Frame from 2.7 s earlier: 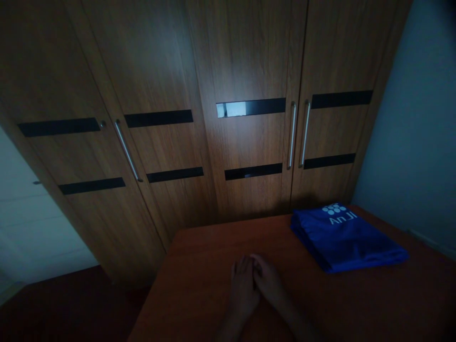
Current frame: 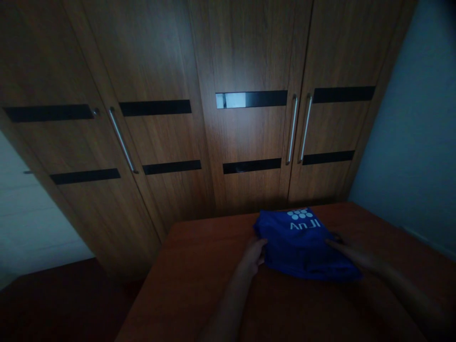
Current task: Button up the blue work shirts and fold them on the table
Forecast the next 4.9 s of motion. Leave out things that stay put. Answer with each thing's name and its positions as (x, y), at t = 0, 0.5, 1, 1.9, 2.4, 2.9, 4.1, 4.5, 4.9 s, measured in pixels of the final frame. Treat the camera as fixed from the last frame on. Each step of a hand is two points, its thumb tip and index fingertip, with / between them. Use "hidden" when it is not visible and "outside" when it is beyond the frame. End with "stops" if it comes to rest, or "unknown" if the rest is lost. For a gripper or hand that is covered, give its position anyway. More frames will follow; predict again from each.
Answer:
blue work shirt with reflective stripe: (303, 245) (250, 266) (248, 267) (255, 259) (255, 263) (249, 272) (254, 247) (251, 267) (252, 267)
left hand: (269, 240)/(270, 239) (216, 264)/(220, 254) (214, 263)/(218, 256) (217, 260)/(215, 248) (227, 269)/(231, 253) (224, 260)/(223, 252) (184, 248)/(181, 236) (180, 278)/(183, 254) (195, 258)/(200, 255)
right hand: (326, 239)/(324, 236) (280, 254)/(279, 243) (280, 258)/(279, 247) (231, 266)/(233, 249) (238, 253)/(235, 248) (241, 257)/(236, 251) (319, 220)/(310, 215) (324, 253)/(315, 241) (311, 244)/(305, 247)

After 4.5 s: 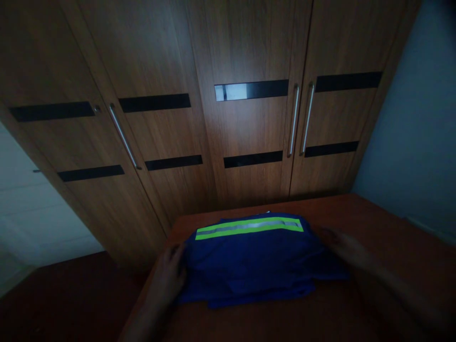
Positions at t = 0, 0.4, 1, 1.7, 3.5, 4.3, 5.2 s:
blue work shirt with reflective stripe: (253, 256) (254, 257) (254, 250) (249, 254) (248, 271) (254, 269) (257, 262)
left hand: (185, 268)/(187, 245) (198, 249)/(203, 246) (222, 216)/(219, 206) (177, 216)/(174, 212) (230, 335)/(236, 322) (241, 265)/(244, 262) (254, 311)/(263, 314)
right hand: (326, 242)/(316, 232) (313, 234)/(307, 237) (277, 210)/(276, 199) (322, 203)/(320, 202) (322, 288)/(311, 281) (258, 218)/(253, 211) (281, 322)/(263, 294)

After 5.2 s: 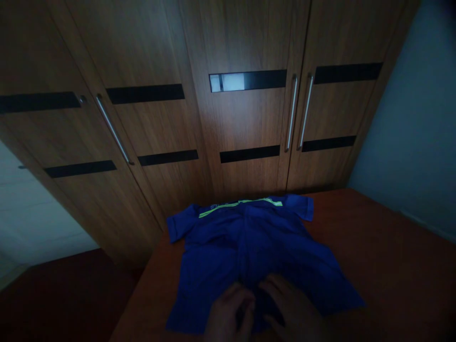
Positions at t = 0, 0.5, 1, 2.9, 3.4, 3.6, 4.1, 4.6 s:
right hand: (276, 314)/(258, 287) (270, 312)/(262, 317) (261, 306)/(262, 315) (271, 284)/(265, 281) (309, 249)/(306, 247) (303, 260)/(296, 243) (275, 276)/(268, 280) (272, 282)/(263, 282)

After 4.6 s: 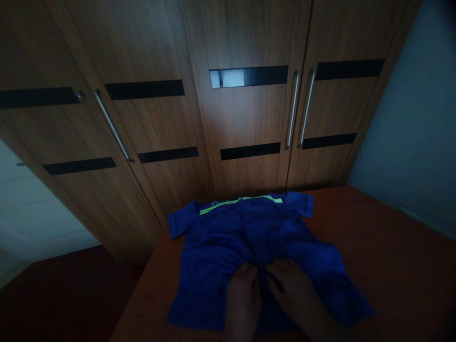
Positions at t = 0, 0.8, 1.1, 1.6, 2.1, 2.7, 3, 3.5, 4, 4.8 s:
left hand: (254, 278)/(268, 280) (230, 270)/(243, 262) (210, 264)/(223, 258) (252, 260)/(258, 242) (244, 245)/(254, 241) (239, 246)/(251, 237) (209, 238)/(221, 233) (223, 268)/(234, 253) (245, 248)/(248, 244) (238, 242)/(246, 237)
right hand: (273, 277)/(263, 276) (305, 242)/(295, 234) (301, 244)/(291, 238) (263, 250)/(256, 247) (259, 246)/(252, 242) (268, 236)/(260, 230) (301, 224)/(291, 215) (283, 257)/(273, 244) (256, 244)/(250, 243) (263, 234)/(257, 230)

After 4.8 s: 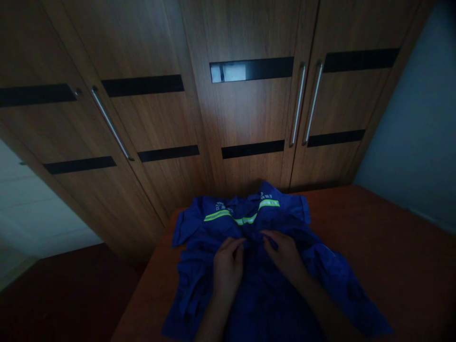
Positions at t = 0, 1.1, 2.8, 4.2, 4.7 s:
blue work shirt with reflective stripe: (259, 264) (262, 265) (261, 272) (228, 260) (170, 236)
left hand: (240, 245)/(248, 240) (245, 252)/(251, 248) (155, 234)/(158, 227) (230, 252)/(212, 232) (179, 209)/(170, 199)
right hand: (267, 237)/(260, 232) (257, 251)/(254, 253) (345, 204)/(345, 191) (232, 225)/(224, 229) (265, 251)/(261, 236)

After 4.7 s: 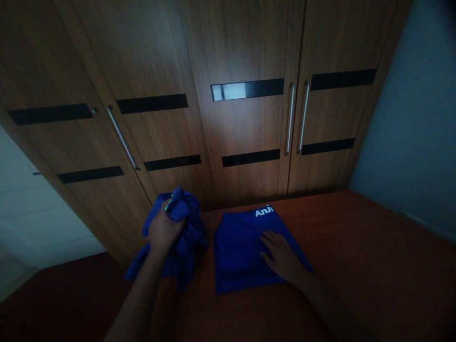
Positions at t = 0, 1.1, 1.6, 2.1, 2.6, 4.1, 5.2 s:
blue work shirt with reflective stripe: (255, 250) (272, 252) (273, 253) (271, 252) (271, 253) (283, 262) (285, 263)
left hand: (184, 214)/(175, 205) (209, 237)/(211, 230) (216, 252)/(214, 244) (231, 252)/(235, 245) (232, 259)/(232, 242) (211, 269)/(206, 245) (227, 258)/(231, 255)
right hand: (263, 253)/(259, 239) (254, 308)/(240, 265) (255, 294)/(242, 260) (258, 256)/(251, 244) (246, 258)/(243, 244) (391, 253)/(389, 242) (339, 220)/(334, 214)

